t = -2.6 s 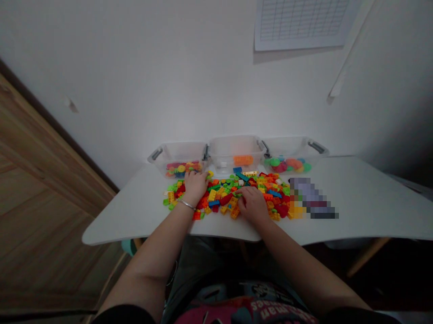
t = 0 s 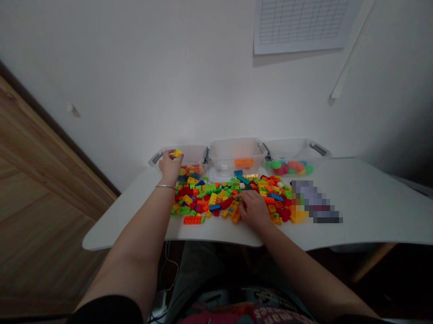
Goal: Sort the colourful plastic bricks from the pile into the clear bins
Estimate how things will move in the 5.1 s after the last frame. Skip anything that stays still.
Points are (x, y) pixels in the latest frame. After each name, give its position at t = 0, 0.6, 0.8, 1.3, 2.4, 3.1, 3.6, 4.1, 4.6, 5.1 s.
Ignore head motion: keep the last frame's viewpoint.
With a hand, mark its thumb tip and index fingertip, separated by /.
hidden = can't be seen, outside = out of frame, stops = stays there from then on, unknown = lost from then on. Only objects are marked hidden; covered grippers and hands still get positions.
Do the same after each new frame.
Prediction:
long lime green brick: (210, 187) (210, 187) (210, 187) hidden (234, 198) (233, 195) (253, 147) (249, 153) (248, 172) (248, 172)
left hand: (182, 154)/(175, 150) (187, 158)/(177, 153) (186, 159)/(178, 153) (210, 187)/(212, 182) (227, 203)/(232, 191) (230, 207)/(224, 193) (231, 210)/(228, 196) stops
right hand: (243, 203)/(236, 199) (243, 203)/(236, 200) (242, 203)/(236, 200) (242, 203)/(235, 200) (239, 203)/(235, 193) (239, 201)/(237, 194) (259, 152)/(260, 146) (252, 153)/(254, 150) (251, 153)/(252, 150) (239, 176)/(236, 169)

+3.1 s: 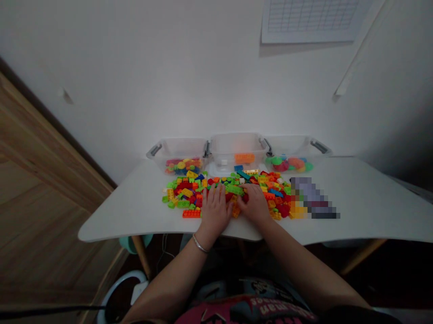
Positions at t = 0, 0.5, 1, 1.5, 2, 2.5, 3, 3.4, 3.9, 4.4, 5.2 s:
long lime green brick: (234, 190) (257, 140) (252, 148) (250, 167) stops
small lime green brick: hidden hidden hidden hidden hidden hidden hidden (185, 219) hidden hidden (195, 210)
left hand: (231, 202)/(225, 187) (232, 204)/(228, 190) (231, 204)/(230, 194) (231, 204)/(230, 194) (231, 204)/(230, 193) (223, 203)/(226, 189) (218, 193)/(223, 183) (194, 189)/(194, 181) (207, 202)/(205, 186) (196, 196)/(195, 189) (196, 211)/(200, 208)
right hand: (240, 196)/(238, 188) (262, 147)/(263, 140) (254, 147)/(256, 145) (253, 148)/(254, 145) (241, 170)/(238, 164) (243, 195)/(240, 187) (245, 196)/(241, 190) stops

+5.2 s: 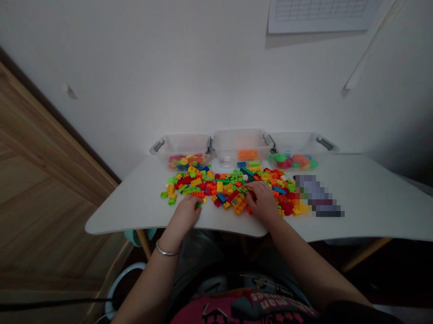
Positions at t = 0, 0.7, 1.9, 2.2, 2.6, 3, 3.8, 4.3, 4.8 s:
small lime green brick: (198, 205) (174, 157) hidden hidden hidden hidden hidden hidden hidden
tiny yellow piece: (204, 201) (204, 201) (204, 201) (204, 201) (204, 201) (206, 201) (237, 194) (242, 193) (246, 192)
left hand: (199, 206)/(203, 204) (177, 158)/(173, 154) (187, 148)/(186, 142) (198, 174)/(198, 170) (204, 202)/(203, 199) (205, 203)/(206, 200) (236, 196)/(237, 194) (239, 200)/(240, 193) (237, 205)/(231, 190)

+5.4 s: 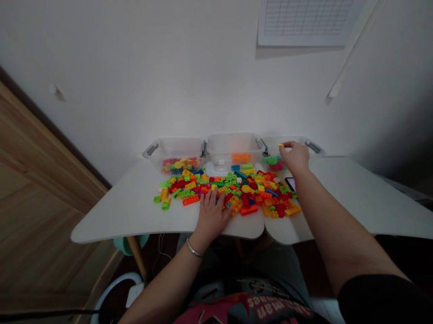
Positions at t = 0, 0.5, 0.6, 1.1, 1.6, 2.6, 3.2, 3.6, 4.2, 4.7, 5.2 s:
long yellow brick: (236, 207) (236, 207) (236, 207) (236, 207) (230, 207) (226, 203) (226, 201) (225, 193) (219, 188) (233, 184) (232, 184)
tiny blue piece: hidden hidden hidden (232, 205) (230, 208) (225, 202) (224, 202) (221, 201) (215, 199) (207, 202) (212, 202)
left hand: (230, 209)/(224, 193) (231, 209)/(224, 193) (232, 211)/(224, 193) (235, 215)/(225, 195) (233, 213)/(225, 196) (229, 210)/(225, 199) (228, 211)/(224, 198) (213, 192)/(214, 185) (208, 185)/(213, 179) (202, 190)/(206, 182) (204, 189)/(212, 178)
right hand: (281, 147)/(282, 147) (282, 152)/(282, 155) (282, 151)/(282, 153) (244, 186)/(241, 185) (235, 200)/(231, 198) (235, 204)/(232, 199) (236, 204)/(233, 199) (235, 198)/(233, 192) (228, 196)/(220, 194) (235, 187)/(236, 184) (213, 205)/(210, 201)

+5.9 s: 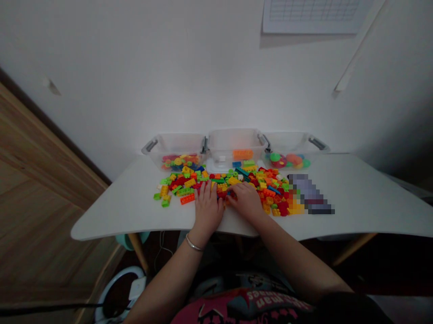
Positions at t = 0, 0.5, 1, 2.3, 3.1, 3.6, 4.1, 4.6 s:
tiny blue piece: (228, 193) (283, 143) hidden hidden hidden hidden hidden hidden
small round yellow piece: hidden hidden hidden hidden (237, 186) (226, 199) (216, 192) (226, 198)
left hand: (221, 199)/(219, 185) (224, 200)/(222, 188) (224, 200)/(222, 188) (221, 200)/(219, 189) (221, 199)/(219, 186) (225, 203)/(227, 194) (215, 196)/(213, 189) (222, 201)/(225, 197)
right hand: (228, 195)/(228, 193) (281, 144)/(282, 142) (285, 148)/(286, 149) (227, 191)/(226, 189) (233, 186)/(231, 187) (232, 198)/(230, 199) (232, 197)/(231, 197) (228, 203)/(224, 195)

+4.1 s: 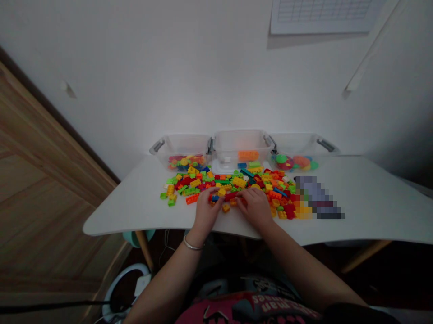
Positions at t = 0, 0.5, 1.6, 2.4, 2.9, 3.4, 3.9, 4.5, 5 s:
long yellow brick: (239, 183) (239, 183) (239, 183) (239, 183) (238, 183) (238, 183) (235, 196) (233, 197) (257, 146)
small round yellow piece: (221, 193) (231, 198) (298, 147) hidden hidden hidden hidden hidden hidden
left hand: (220, 196)/(219, 189) (228, 201)/(230, 197) (229, 203)/(228, 192) (229, 203)/(228, 191) (229, 203)/(228, 192) (229, 203)/(228, 192) (227, 203)/(227, 189) (226, 201)/(229, 193) (225, 201)/(226, 191)
right hand: (237, 198)/(237, 197) (233, 203)/(230, 195) (296, 147)/(301, 147) (279, 161)/(284, 154) (241, 188)/(242, 178) (243, 187)/(242, 180) (240, 201)/(236, 193) (239, 201)/(235, 193) (261, 155)/(262, 147)

